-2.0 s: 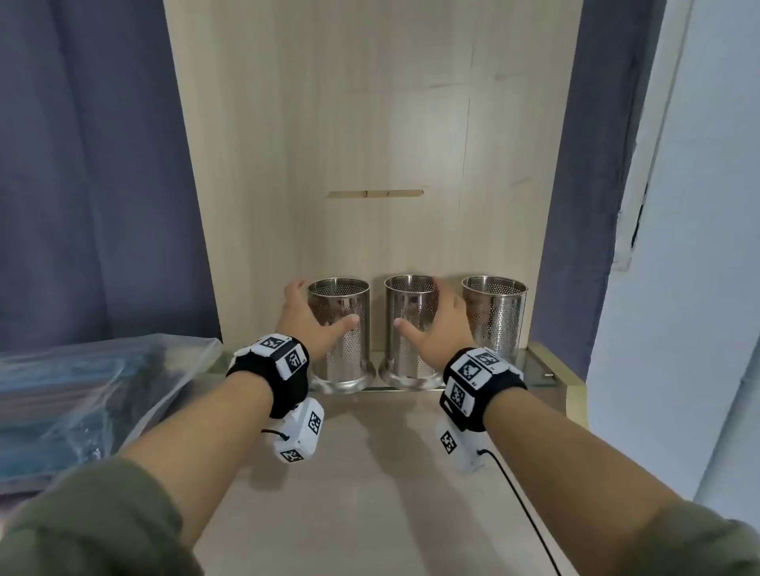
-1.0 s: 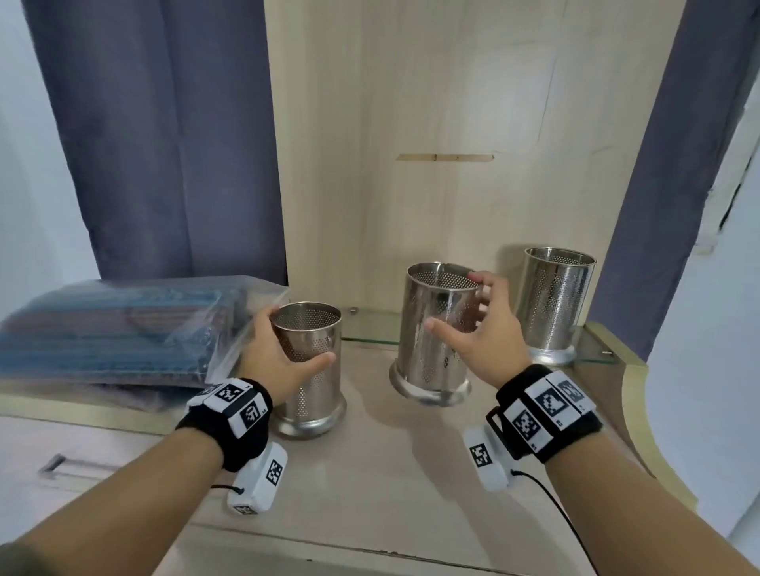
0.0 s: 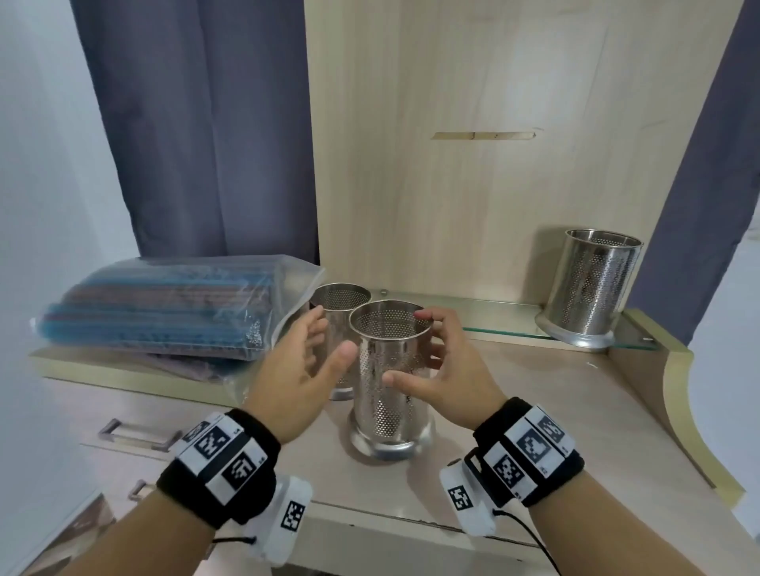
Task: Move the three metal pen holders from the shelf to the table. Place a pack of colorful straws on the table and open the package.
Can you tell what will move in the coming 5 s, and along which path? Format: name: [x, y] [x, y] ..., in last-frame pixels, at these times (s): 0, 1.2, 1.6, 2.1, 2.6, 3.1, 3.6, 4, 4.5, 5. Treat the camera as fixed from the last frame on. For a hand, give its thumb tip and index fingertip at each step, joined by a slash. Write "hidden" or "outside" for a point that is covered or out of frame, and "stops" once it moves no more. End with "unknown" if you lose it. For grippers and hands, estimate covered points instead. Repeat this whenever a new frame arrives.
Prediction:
perforated metal pen holder: [391, 378] [326, 392] [328, 393] [326, 398] [326, 398] [320, 399] [337, 388] stops
perforated metal pen holder: [590, 287] [584, 285] [571, 365] [564, 388] [577, 387] stops
clear plastic pack of colorful straws: [176, 309] [176, 309] [176, 309] [176, 309] [185, 305] [187, 289] [259, 186] [494, 174] [512, 385] [509, 388]
left hand: [357, 346]/[322, 301] [349, 371]/[290, 319] [350, 372]/[286, 319] [287, 339]/[275, 269] [268, 362]/[262, 256] [260, 341]/[249, 259] [340, 234]/[314, 128] [547, 190]/[487, 86] [565, 379]/[482, 255] [560, 354]/[488, 238]
right hand: [382, 380]/[412, 318] [567, 267]/[612, 248] [553, 347]/[602, 313] [543, 378]/[602, 323] [316, 376]/[362, 301] [298, 375]/[344, 311] [359, 285]/[391, 220] [691, 126]/[611, 84] [577, 285]/[546, 258] [569, 308]/[582, 284]

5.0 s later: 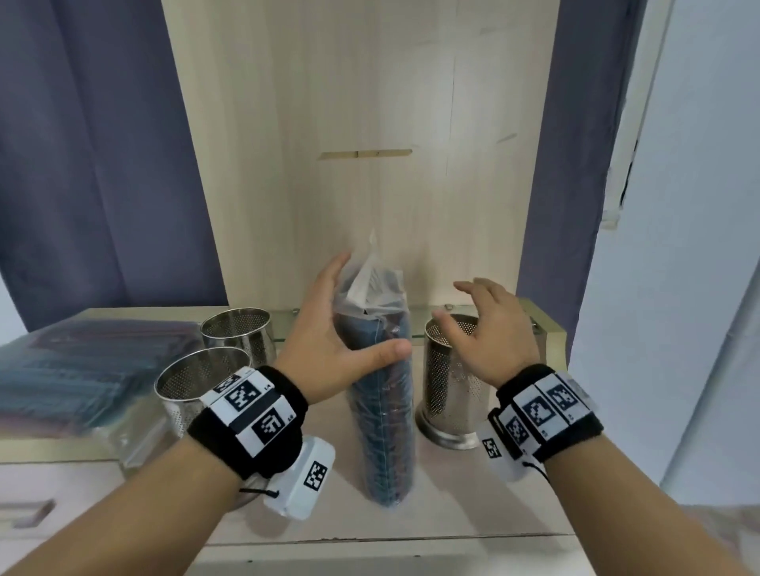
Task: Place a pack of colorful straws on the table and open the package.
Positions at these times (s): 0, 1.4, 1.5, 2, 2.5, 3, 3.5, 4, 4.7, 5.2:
left hand: [409, 351]/[349, 250] [379, 279]/[377, 299] [377, 263]/[375, 294] [383, 278]/[388, 282] [376, 238]/[378, 256] [377, 230]/[380, 243] [381, 234]/[383, 253] [366, 249]/[374, 256] [379, 255]/[383, 271] [364, 257]/[367, 268]
right hand: [437, 307]/[454, 282] [386, 285]/[387, 298] [386, 285]/[382, 292] [369, 244]/[385, 262] [373, 253]/[380, 256] [381, 235]/[384, 249] [384, 239]/[383, 249] [397, 238]/[392, 249] [382, 253]/[391, 256] [395, 253]/[400, 255]

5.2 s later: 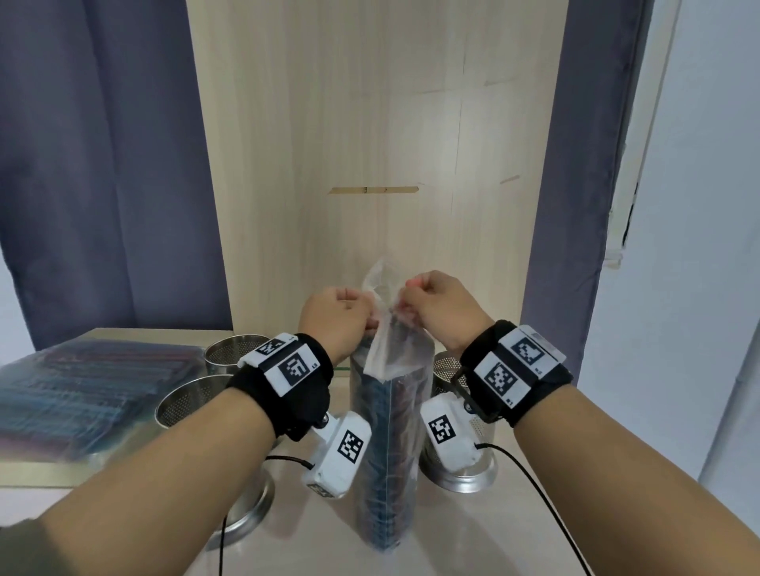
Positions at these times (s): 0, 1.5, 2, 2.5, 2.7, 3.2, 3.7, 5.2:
clear plastic pack of colorful straws: [388, 428] [381, 427] [376, 423] [378, 428] [378, 426] [375, 426] [377, 429] [368, 415]
left hand: [368, 291]/[371, 303] [364, 322]/[354, 321] [338, 331]/[338, 331] [367, 395]/[341, 389] [345, 355]/[342, 382] [348, 375]/[311, 306] [357, 392]/[341, 324] [380, 442]/[344, 367]
right hand: [399, 288]/[403, 291] [407, 331]/[433, 339] [429, 331]/[429, 328] [419, 383]/[424, 380] [439, 335]/[428, 358] [406, 393]/[405, 324] [408, 424]/[405, 308] [369, 393]/[392, 347]

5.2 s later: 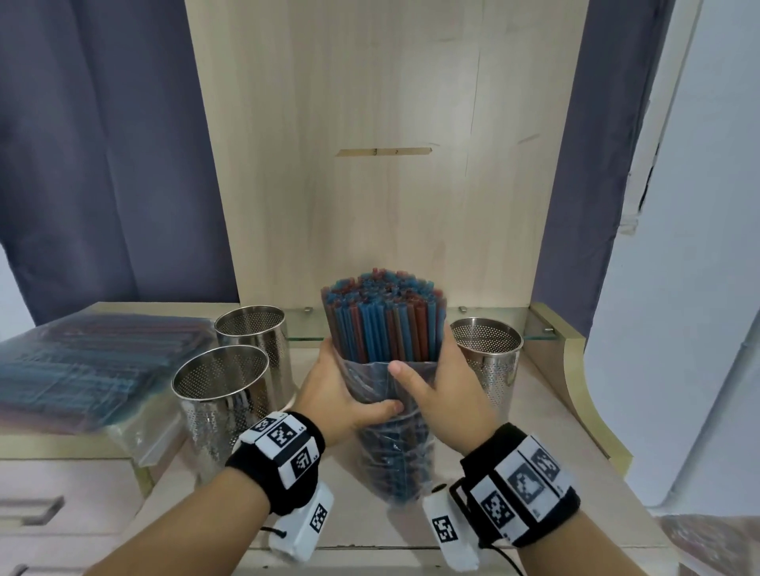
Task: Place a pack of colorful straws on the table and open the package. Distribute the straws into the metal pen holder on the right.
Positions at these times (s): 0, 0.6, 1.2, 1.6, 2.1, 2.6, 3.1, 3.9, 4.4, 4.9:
clear plastic pack of colorful straws: [388, 382] [392, 367] [400, 366] [399, 364] [386, 358] stops
bunch of red and blue straws: hidden hidden hidden hidden [417, 332] [421, 323] [427, 310] [448, 260] [484, 218] [520, 278]
left hand: [401, 408]/[360, 335] [398, 388]/[348, 320] [404, 383]/[353, 317] [405, 383]/[350, 316] [406, 380]/[337, 314] stops
right hand: [391, 360]/[413, 313] [448, 350]/[485, 299] [475, 362]/[499, 314] [416, 315]/[475, 273] [400, 315]/[411, 304] [411, 309]/[418, 314] [418, 275]/[425, 273] [454, 217]/[453, 222] [493, 152]/[495, 155] [506, 226]/[510, 227]

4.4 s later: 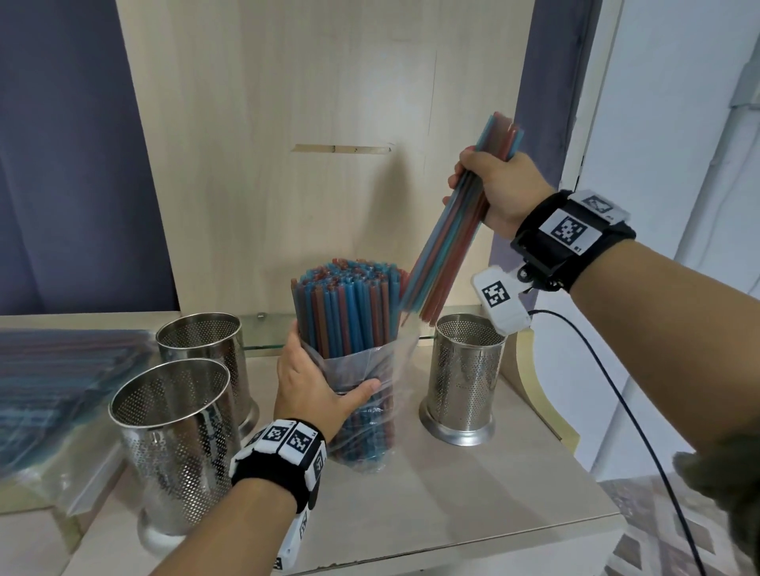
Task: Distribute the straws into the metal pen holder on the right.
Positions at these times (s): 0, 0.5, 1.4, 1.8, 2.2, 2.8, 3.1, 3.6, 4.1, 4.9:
bunch of red and blue straws: [463, 219] [493, 277] [474, 321] [478, 315] stops
bunch of red and blue straws: hidden hidden hidden hidden hidden [394, 323] [403, 304] [418, 296] [488, 205] [403, 338]
right hand: [460, 155]/[464, 158] [471, 227]/[475, 228] [458, 277]/[470, 293] [404, 315]/[426, 271] [362, 320]/[382, 304] [373, 315]/[388, 329] [391, 276]/[394, 290] [408, 258]/[407, 262] [475, 144]/[477, 149] [360, 308]/[401, 316]

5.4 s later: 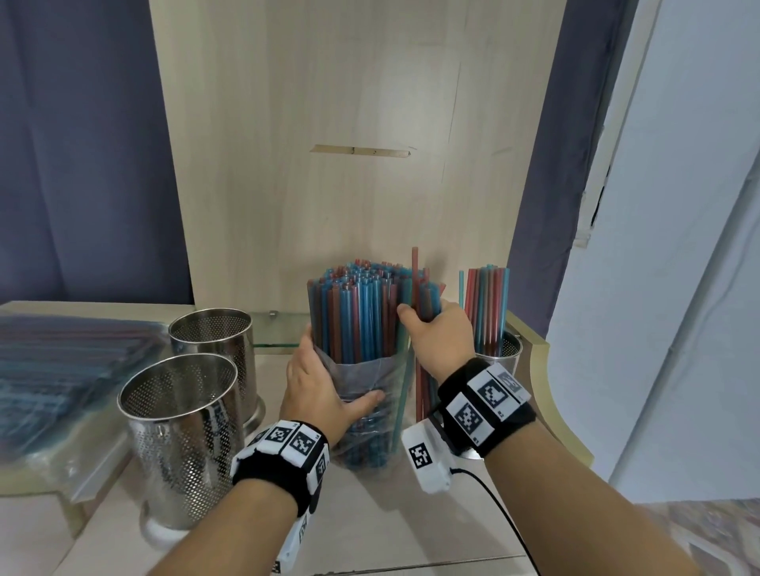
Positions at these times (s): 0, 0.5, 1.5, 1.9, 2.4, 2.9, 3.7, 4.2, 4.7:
clear plastic pack of colorful straws: [361, 365] [364, 365] [365, 366] [364, 366] [365, 366] [364, 365] [369, 363] [376, 367] [376, 367]
bunch of red and blue straws: [423, 344] [447, 305] [500, 296] [482, 326] [480, 327] hidden hidden hidden hidden
bunch of red and blue straws: hidden hidden hidden hidden hidden hidden [321, 321] [324, 319] [321, 270]
left hand: [380, 392]/[303, 326] [380, 392]/[303, 327] [380, 397]/[310, 330] [379, 397]/[311, 333] [379, 397]/[312, 331] [379, 395]/[311, 327] [344, 314]/[323, 328] [343, 306]/[332, 325] [330, 213]/[331, 230]
right hand: [402, 302]/[407, 321] [433, 260]/[436, 261] [483, 256]/[482, 250] [459, 295]/[471, 277] [479, 346]/[517, 301] [458, 374]/[494, 320] [449, 371]/[488, 319] stops

